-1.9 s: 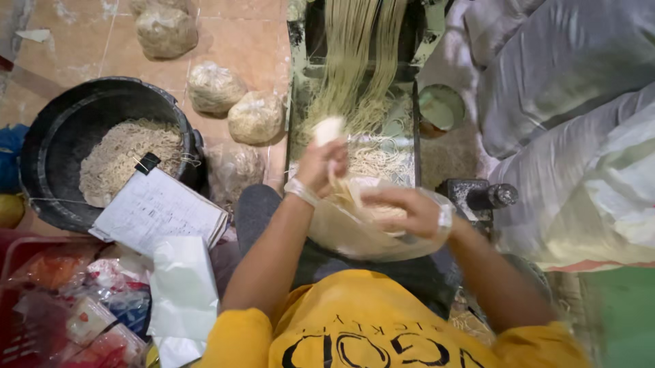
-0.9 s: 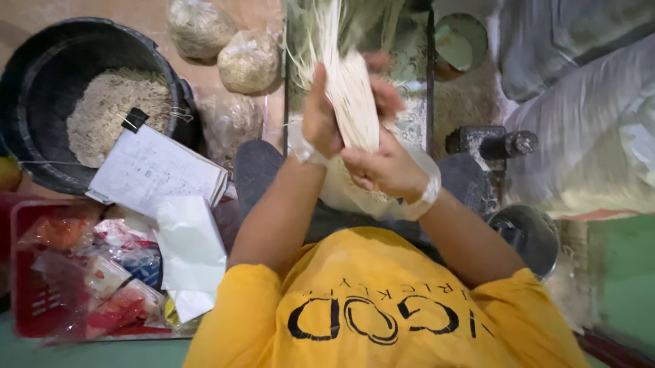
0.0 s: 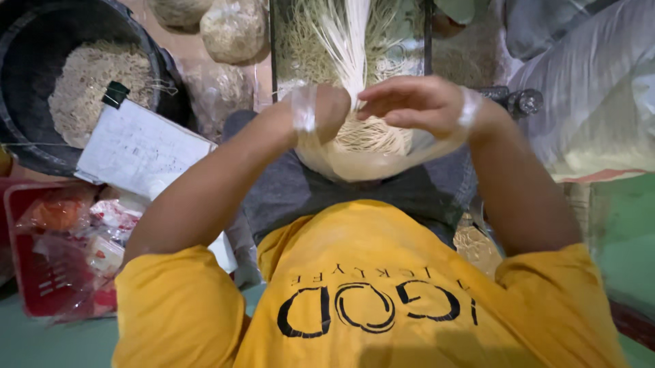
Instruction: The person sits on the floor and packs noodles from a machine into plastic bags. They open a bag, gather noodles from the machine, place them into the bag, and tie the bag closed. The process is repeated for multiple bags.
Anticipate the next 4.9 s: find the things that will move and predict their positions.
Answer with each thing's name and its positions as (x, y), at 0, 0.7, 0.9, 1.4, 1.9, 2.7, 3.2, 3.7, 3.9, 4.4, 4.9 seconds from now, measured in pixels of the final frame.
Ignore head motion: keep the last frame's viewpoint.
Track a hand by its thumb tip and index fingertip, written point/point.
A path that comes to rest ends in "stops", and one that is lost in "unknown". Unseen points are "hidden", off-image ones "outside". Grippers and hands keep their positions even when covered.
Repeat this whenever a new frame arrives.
clear plastic bag: (368, 151) (362, 152) (357, 145) (345, 135) (351, 134) (359, 150) (361, 154) (362, 144) (358, 136) (340, 138) (343, 132)
bunch of long pale noodles: (353, 92) (377, 63) (388, 81) (372, 59) (365, 59) (358, 64) (352, 70) (360, 56) (376, 44) (359, 91) (313, 63)
left hand: (327, 129)/(327, 124) (385, 120)/(388, 120) (349, 130)/(360, 110) (326, 41)/(317, 7) (336, 54)/(333, 40) (351, 75)/(326, 55) (351, 82)/(332, 52) (356, 39)/(348, 24) (379, 49)/(380, 24) (312, 110)/(316, 84) outside
right hand: (392, 139)/(364, 110) (417, 38)/(357, 51) (429, 15)/(406, 10) (362, 59)/(363, 63) (352, 72)/(352, 73) (370, 79)/(392, 56) (352, 82)/(353, 72) (386, 44)/(361, 68) outside (372, 30)/(374, 38) (354, 123)/(342, 94)

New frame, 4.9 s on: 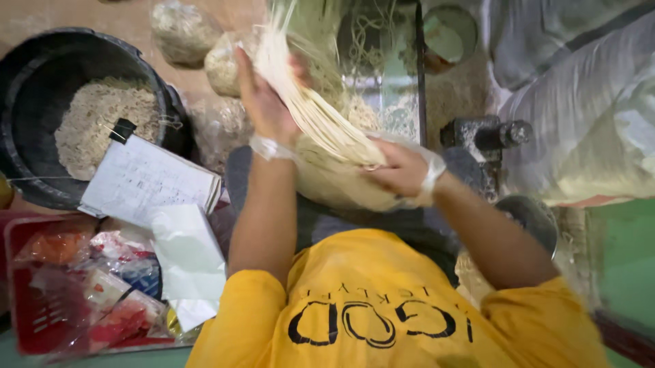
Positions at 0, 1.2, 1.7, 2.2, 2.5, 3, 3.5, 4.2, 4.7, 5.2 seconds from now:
clear plastic bag: (348, 179) (363, 169) (353, 166) (359, 175) (349, 169) (335, 168) (349, 170) (354, 175) (359, 173) (354, 178)
bunch of long pale noodles: (319, 118) (349, 112) (385, 115) (386, 108) (373, 102) (354, 118) (320, 100) (336, 128) (334, 126) (382, 131)
left hand: (234, 53)/(278, 45) (351, 143)/(358, 130) (350, 96)/(348, 73) (330, 108)/(335, 96) (351, 83)/(345, 72) (295, 143)/(305, 132) (246, 42)/(296, 39) (321, 146)/(316, 143) (343, 145)/(340, 147) (356, 180)/(361, 176)
right hand: (358, 170)/(345, 144) (393, 139)/(376, 126) (408, 68)/(395, 68) (383, 99)/(379, 99) (377, 95)/(369, 103) (368, 81)/(366, 84) (347, 159)/(343, 131) (375, 168)/(351, 145) (401, 169)/(382, 158) (423, 65)/(388, 62)

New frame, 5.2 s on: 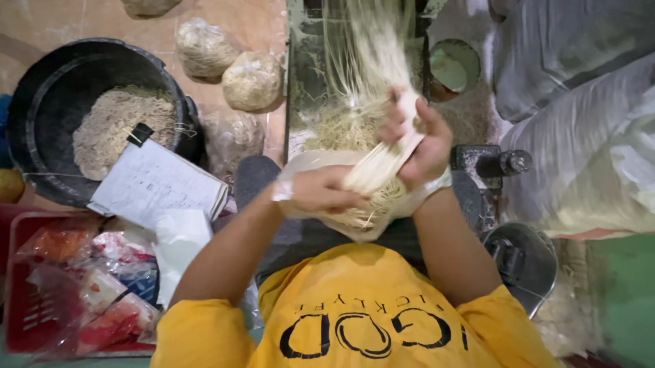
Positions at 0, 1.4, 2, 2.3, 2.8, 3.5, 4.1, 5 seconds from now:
clear plastic bag: (358, 202) (363, 192) (370, 206) (373, 207) (369, 205) (366, 236) (350, 199) (359, 194)
bunch of long pale noodles: (387, 158) (346, 147) (347, 164) (336, 174) (335, 163) (388, 158) (380, 139) (351, 140)
left hand: (359, 205)/(364, 201) (350, 104)/(351, 111) (326, 176)/(324, 173) (319, 191)/(317, 182) (331, 189)/(327, 176) (397, 208)/(397, 214) (344, 165)/(346, 145) (347, 78)/(343, 87)
right hand: (429, 100)/(395, 95) (420, 203)/(415, 187) (387, 183)/(360, 161) (415, 229)/(398, 213) (404, 191)/(392, 188) (431, 151)/(362, 156) (379, 126)/(372, 133) (407, 210)/(404, 192)

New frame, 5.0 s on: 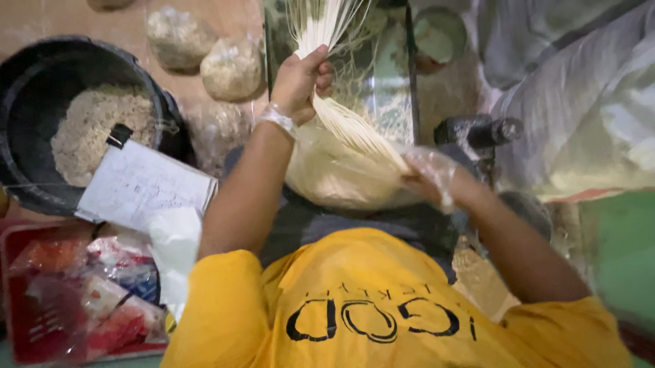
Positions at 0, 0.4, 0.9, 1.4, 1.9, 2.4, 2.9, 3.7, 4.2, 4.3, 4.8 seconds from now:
clear plastic bag: (348, 172) (355, 181) (363, 180) (370, 181) (357, 174) (330, 170) (332, 162) (325, 147) (325, 136) (327, 139) (332, 149)
bunch of long pale noodles: (336, 118) (326, 156) (335, 144) (328, 151) (337, 136) (338, 123) (342, 117) (350, 103) (355, 97) (359, 99) (359, 106)
dark metal scale weights: (505, 233) (505, 233) (505, 233) (505, 233) (505, 233) (498, 239) (492, 249) (428, 289) (392, 286) (390, 284) (397, 286)
left hand: (324, 51)/(322, 61) (329, 159)/(320, 166) (319, 173)/(312, 151) (313, 175)/(310, 161) (327, 166)/(321, 164) (319, 166)/(312, 167) (320, 155)/(311, 156) (325, 137)/(313, 139) (320, 120)/(306, 123) (319, 121)/(304, 124) (318, 144)/(302, 146)
right hand: (398, 184)/(395, 167) (400, 187)/(396, 173) (401, 171)/(381, 170) (434, 215)/(413, 204) (543, 233)/(566, 236) (487, 236)/(542, 242) (502, 242)/(528, 252) (450, 288)/(440, 281) (412, 272)/(411, 276) (403, 269)/(404, 279) (417, 281)/(415, 286)

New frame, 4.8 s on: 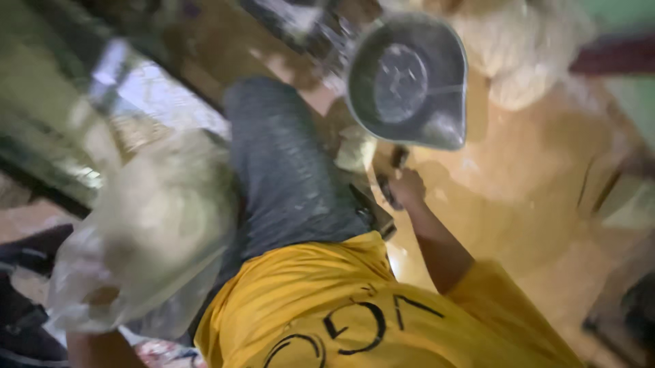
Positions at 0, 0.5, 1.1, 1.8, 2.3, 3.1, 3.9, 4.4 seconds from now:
clear plastic bag: (154, 225) (174, 237) (76, 317) outside (154, 249) (115, 269) (94, 303) (94, 297)
bunch of long pale noodles: (118, 174) (102, 225) (35, 243) outside (94, 215) (67, 287) outside (7, 284)
left hand: (125, 251)/(126, 259) (119, 250)/(122, 253) (85, 259)/(77, 245) outside/(8, 294) (138, 266)/(128, 248) (6, 267)/(18, 258) (4, 303)/(51, 248) outside
right hand: (389, 176)/(395, 179) (195, 319)/(174, 256) outside outside (12, 145)/(24, 153) (124, 272)/(120, 247) (3, 263)/(13, 264) (128, 256)/(122, 250)

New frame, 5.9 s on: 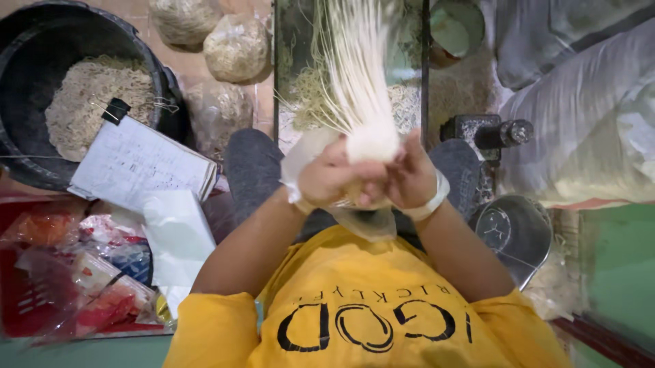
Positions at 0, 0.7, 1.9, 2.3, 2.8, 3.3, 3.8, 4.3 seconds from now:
clear plastic bag: (353, 199) (344, 175) (363, 177) (371, 177) (371, 184) (372, 184) (373, 188) (360, 183)
bunch of long pale noodles: (370, 133) (379, 109) (335, 140) (350, 132) (340, 148) (344, 145) (355, 131) (392, 133)
left hand: (371, 171)/(384, 161) (331, 139)/(337, 121) (345, 142)/(345, 148) (333, 149)/(328, 147) (321, 178)/(320, 170) (327, 171)/(322, 157) (364, 153)/(362, 158) (335, 185)/(325, 193)
right hand: (423, 128)/(350, 136) (378, 102)/(367, 100) (424, 184)/(419, 168) (389, 149)/(367, 132) (399, 182)/(387, 174) (410, 173)/(398, 171) (424, 142)/(394, 152) (459, 64)/(441, 61)

